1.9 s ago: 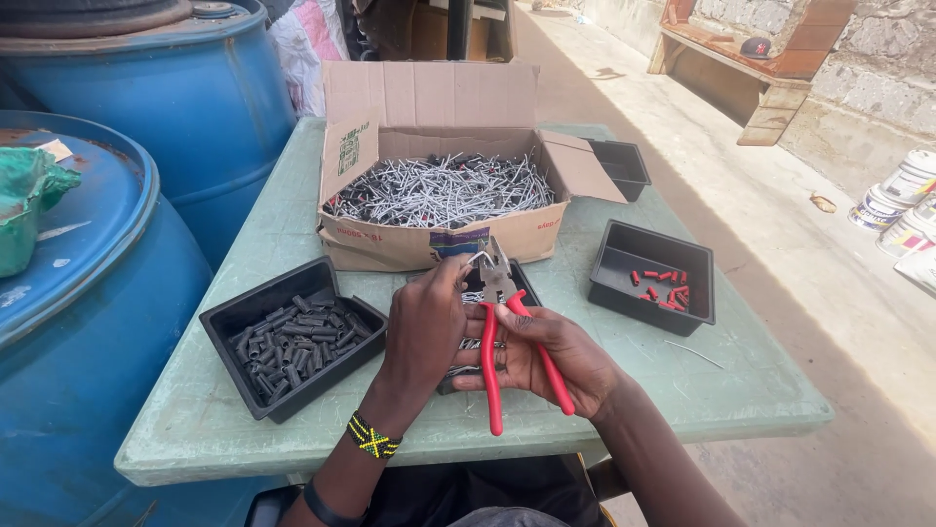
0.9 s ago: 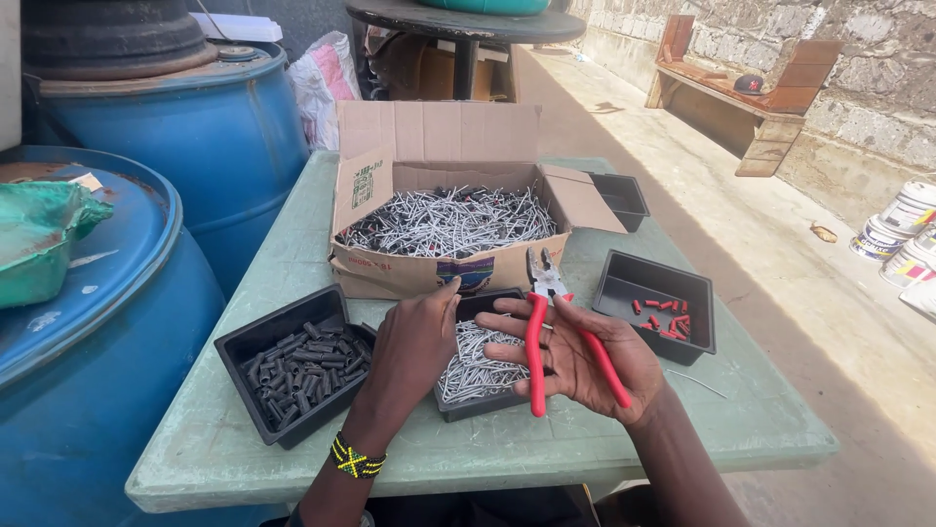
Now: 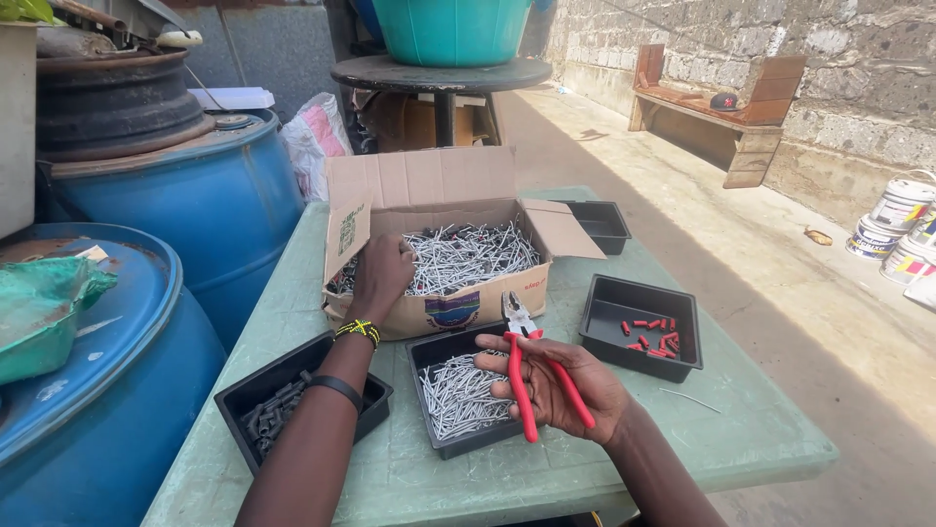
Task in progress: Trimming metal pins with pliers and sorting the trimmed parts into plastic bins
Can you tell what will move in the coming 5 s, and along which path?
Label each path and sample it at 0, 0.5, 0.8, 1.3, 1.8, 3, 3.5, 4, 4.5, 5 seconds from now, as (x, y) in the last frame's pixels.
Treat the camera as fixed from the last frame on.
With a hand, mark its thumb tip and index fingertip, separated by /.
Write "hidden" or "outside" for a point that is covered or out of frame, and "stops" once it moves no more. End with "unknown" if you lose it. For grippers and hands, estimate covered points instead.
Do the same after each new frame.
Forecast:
red-handled pliers: (525, 340) (519, 347) (509, 356) (505, 363) (501, 364) (498, 367) (498, 368) (484, 383) (487, 380) (492, 382)
thin metal pin: hidden hidden hidden hidden hidden hidden (453, 239) (454, 333) (467, 345) (469, 350)
left hand: (402, 259)/(402, 265) (456, 283)/(460, 275) (455, 295)/(461, 274) (415, 258)/(434, 247) (425, 246)/(447, 247) (443, 260)/(450, 262) (452, 241)/(457, 242) (453, 332)/(450, 333) (461, 345)/(462, 346) (464, 349)/(463, 347)
right hand: (519, 344)/(477, 342) (514, 357)/(474, 355) (502, 363)/(466, 367) (496, 368)/(463, 369) (492, 369)/(458, 373) (488, 374)/(456, 373) (484, 379)/(452, 374) (480, 398)/(446, 387) (478, 383)/(454, 389) (476, 389)/(460, 412)

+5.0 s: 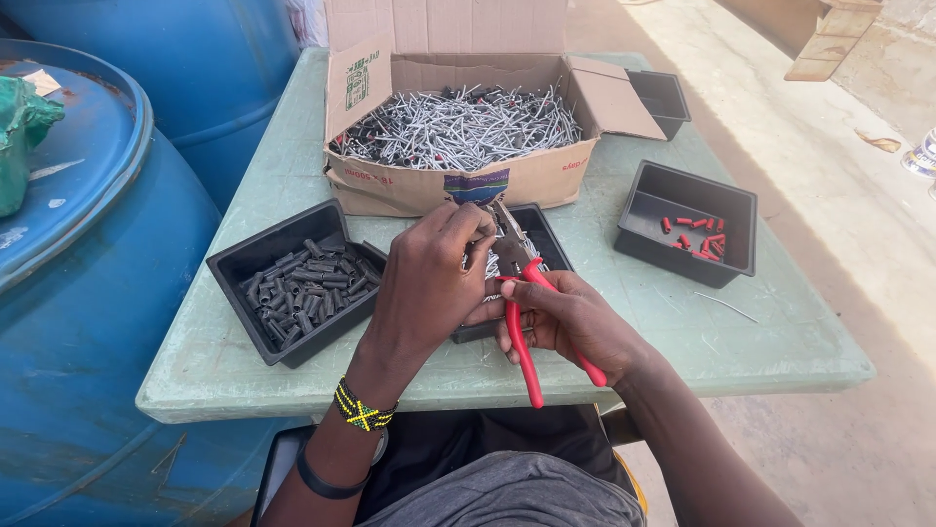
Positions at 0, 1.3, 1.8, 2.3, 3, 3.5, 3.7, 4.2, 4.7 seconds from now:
red-handled pliers: (521, 277) (518, 252) (513, 258) (522, 254) (516, 265) (520, 276) (522, 281) (535, 246) (576, 229)
thin metal pin: (497, 239) (495, 207) (498, 214) (493, 196) (481, 200) (482, 215) (470, 220) hidden hidden
left hand: (491, 237)/(491, 234) (560, 314)/(572, 308) (484, 217)/(491, 206) (478, 198)/(479, 205) (463, 197)/(467, 200) (465, 213)/(479, 209) (460, 210)/(472, 214) (471, 217)/(475, 216) (458, 163)/(474, 159)
right hand: (503, 284)/(480, 307) (510, 270)/(496, 285) (485, 256)/(467, 270) (496, 256)/(473, 274) (496, 267)/(465, 286) (498, 283)/(488, 306) (503, 290)/(493, 315) (538, 240)/(482, 258) (576, 225)/(523, 227)

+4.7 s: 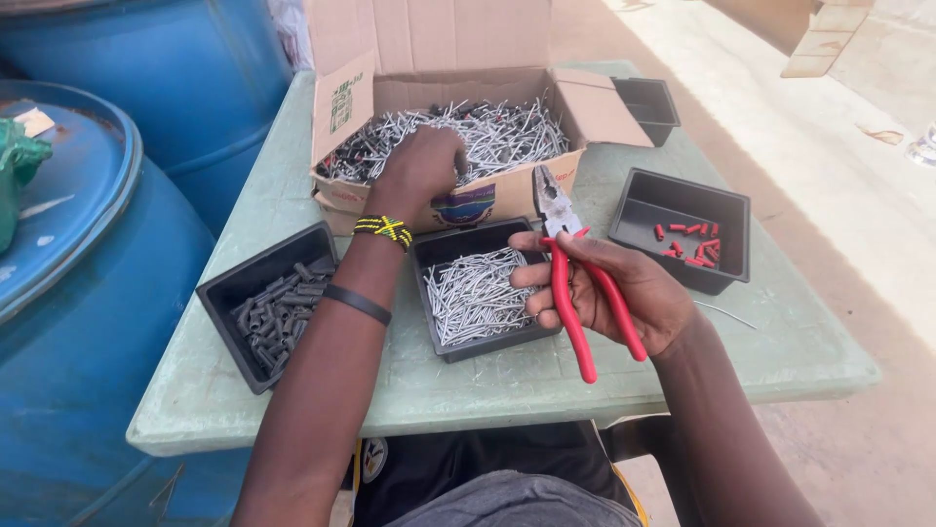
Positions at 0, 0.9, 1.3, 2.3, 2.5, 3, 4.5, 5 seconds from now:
red-handled pliers: (565, 240) (539, 259) (530, 264) (541, 258) (533, 265) (514, 275) stops
thin metal pin: hidden hidden hidden (472, 118) (480, 176) (462, 205) (492, 229) (493, 231)
left hand: (449, 176)/(465, 171) (444, 124)/(448, 138) (431, 119)/(437, 110) (448, 122)/(460, 126) (448, 181)/(462, 181) (432, 214)/(449, 209) (467, 244)/(483, 222) (494, 259)/(485, 228)
right hand: (564, 236)/(512, 240) (533, 255)/(492, 269) (523, 259)/(484, 279) (538, 253)/(488, 255) (529, 261)/(481, 259) (506, 273)/(471, 271) (504, 257)/(483, 276) (509, 261)/(490, 284)

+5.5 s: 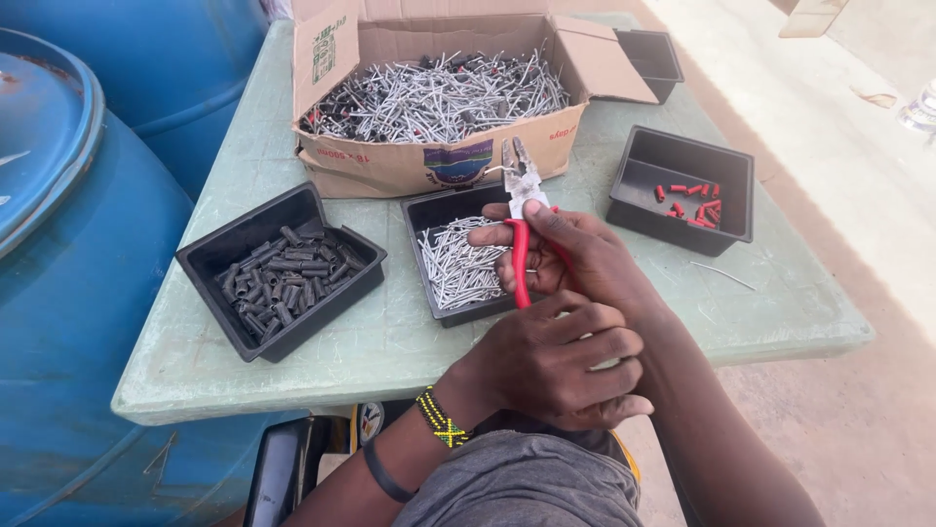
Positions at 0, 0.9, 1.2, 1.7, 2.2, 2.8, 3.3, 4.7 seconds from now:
red-handled pliers: (532, 218) (509, 230) (508, 223) (512, 227) (503, 227) (511, 232) (518, 222) (567, 190)
thin metal pin: (499, 168) (474, 173) (469, 171) (477, 178) (476, 160) (467, 158) (468, 173) hidden
left hand: (659, 404)/(620, 370) (668, 379)/(594, 366) (663, 365)/(604, 362) (476, 183)/(469, 142) (460, 172)/(469, 179) (449, 168)/(478, 196) (453, 176)/(473, 197) (431, 94)/(434, 96)
right hand: (530, 206)/(485, 215) (495, 220)/(496, 251) (485, 222)/(490, 256) (488, 235)/(474, 256) (481, 232)/(456, 239) (503, 233)/(473, 265) (518, 217)/(461, 244) (571, 182)/(510, 190)

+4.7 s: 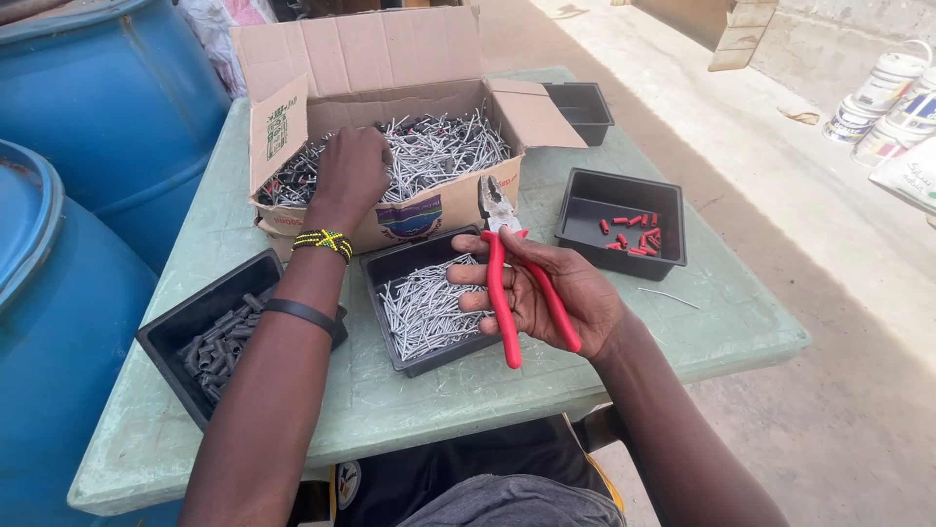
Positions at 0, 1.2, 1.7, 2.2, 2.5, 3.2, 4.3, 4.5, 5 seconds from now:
red-handled pliers: (505, 239) (482, 256) (458, 283) (451, 291) (451, 289) (453, 287) (448, 275) (451, 278) (450, 284)
thin metal pin: hidden (407, 119) (422, 209) (423, 239) (422, 245) (423, 247) (419, 226) (421, 228) (426, 231)
left hand: (383, 157)/(386, 159) (382, 102)/(381, 114) (394, 220)/(394, 237) (400, 235)/(402, 248) (407, 246)/(407, 260) (404, 249)/(403, 264) (572, 440)/(547, 388) (567, 466)/(569, 397) (567, 454)/(563, 389)
right hand: (507, 231)/(454, 243) (477, 257)/(428, 265) (457, 283)/(413, 292) (445, 288)/(406, 298) (442, 285)/(409, 301) (445, 285)/(410, 306) (453, 273)/(407, 293) (455, 283)/(420, 300) (436, 283)/(462, 310)

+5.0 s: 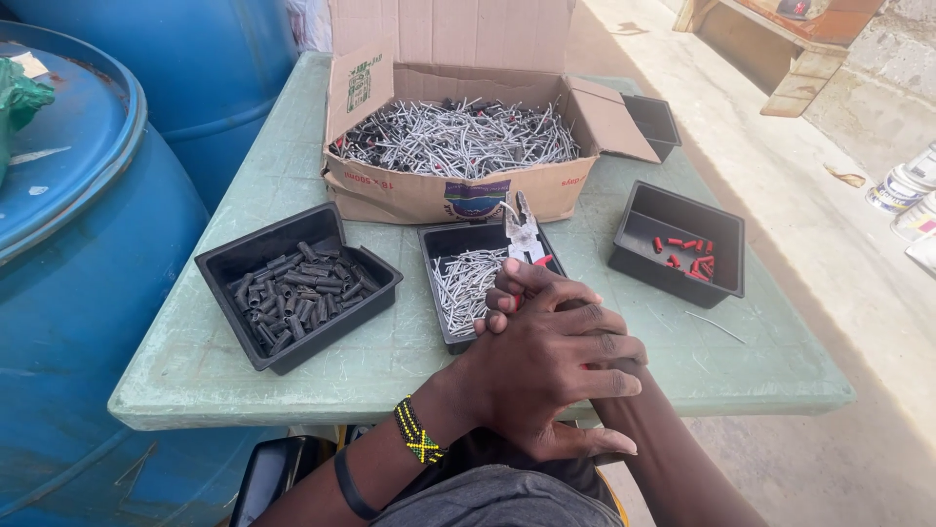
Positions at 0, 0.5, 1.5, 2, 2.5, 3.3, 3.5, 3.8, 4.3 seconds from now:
red-handled pliers: (529, 263) (535, 265) (538, 267) (528, 274) (536, 276) (537, 279) (544, 273) (542, 265) (539, 282)
thin metal pin: (507, 208) (508, 200) (526, 209) (515, 219) (519, 221) (513, 204) (507, 195) (489, 202) (482, 210)
left hand: (639, 450)/(636, 387) (646, 441)/(636, 401) (510, 229)/(532, 199) (480, 231)/(506, 211) (486, 229)/(510, 217) (485, 208)/(489, 208) (472, 203)/(474, 207) (472, 211)/(479, 216) (461, 217)/(466, 236)
right hand: (508, 262)/(526, 294) (510, 252)/(534, 294) (520, 267)/(507, 289) (499, 279)/(469, 273) (502, 300)/(482, 277) (518, 299)/(477, 283) (531, 287)/(484, 288) (537, 269)/(488, 279) (525, 292)/(496, 316)

